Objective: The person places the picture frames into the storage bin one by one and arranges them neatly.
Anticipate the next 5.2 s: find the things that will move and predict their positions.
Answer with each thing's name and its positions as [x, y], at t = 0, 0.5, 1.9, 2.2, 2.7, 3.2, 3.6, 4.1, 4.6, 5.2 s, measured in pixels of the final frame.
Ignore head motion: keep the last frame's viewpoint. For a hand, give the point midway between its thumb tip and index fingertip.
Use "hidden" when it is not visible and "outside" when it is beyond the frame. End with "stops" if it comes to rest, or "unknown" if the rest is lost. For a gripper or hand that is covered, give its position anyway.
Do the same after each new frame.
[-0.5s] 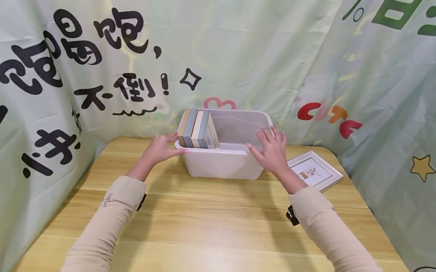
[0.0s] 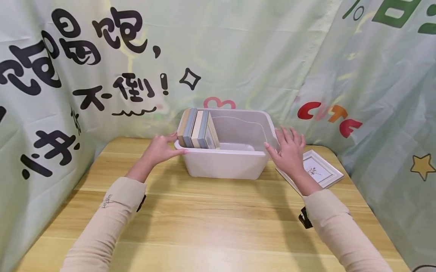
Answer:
white picture frame: [311, 173] [311, 173] [311, 173] [309, 173] [309, 176] [309, 178] [309, 180] [305, 180] [302, 177] [302, 178]
right hand: [274, 136] [291, 143] [283, 180] [284, 180] [285, 184] [288, 187] [291, 189] [290, 194] [295, 199] [287, 188]

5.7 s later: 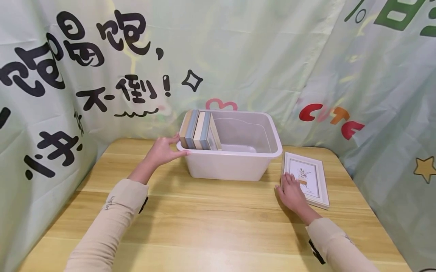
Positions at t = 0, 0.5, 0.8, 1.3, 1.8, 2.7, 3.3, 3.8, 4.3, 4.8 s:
white picture frame: [305, 178] [306, 179] [308, 179] [312, 181] [312, 183] [316, 188] stops
right hand: [285, 180] [287, 182] [293, 187] [301, 194] [306, 202] [324, 214] [301, 186] [284, 181] stops

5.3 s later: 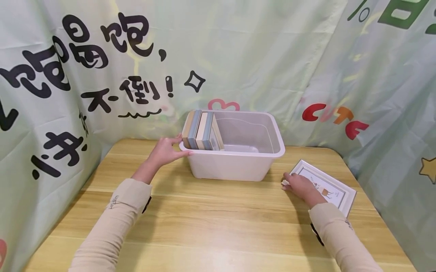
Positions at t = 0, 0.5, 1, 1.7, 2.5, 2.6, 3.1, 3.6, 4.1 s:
white picture frame: [320, 190] [323, 190] [330, 185] [337, 175] [331, 170] [330, 169] [318, 160] [307, 153] [309, 142]
right hand: [289, 185] [294, 183] [307, 168] [323, 158] [328, 149] [327, 148] [328, 142] [323, 136] [327, 123]

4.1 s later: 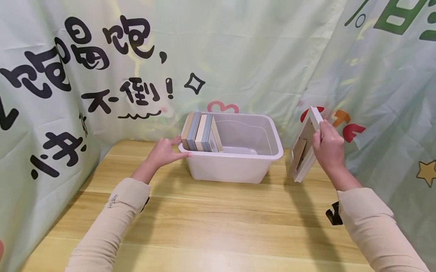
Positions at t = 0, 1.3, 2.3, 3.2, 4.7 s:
white picture frame: [307, 144] [302, 109] [270, 121] [254, 131] [238, 138]
right hand: [324, 125] [327, 80] [287, 98] [263, 117] [240, 133]

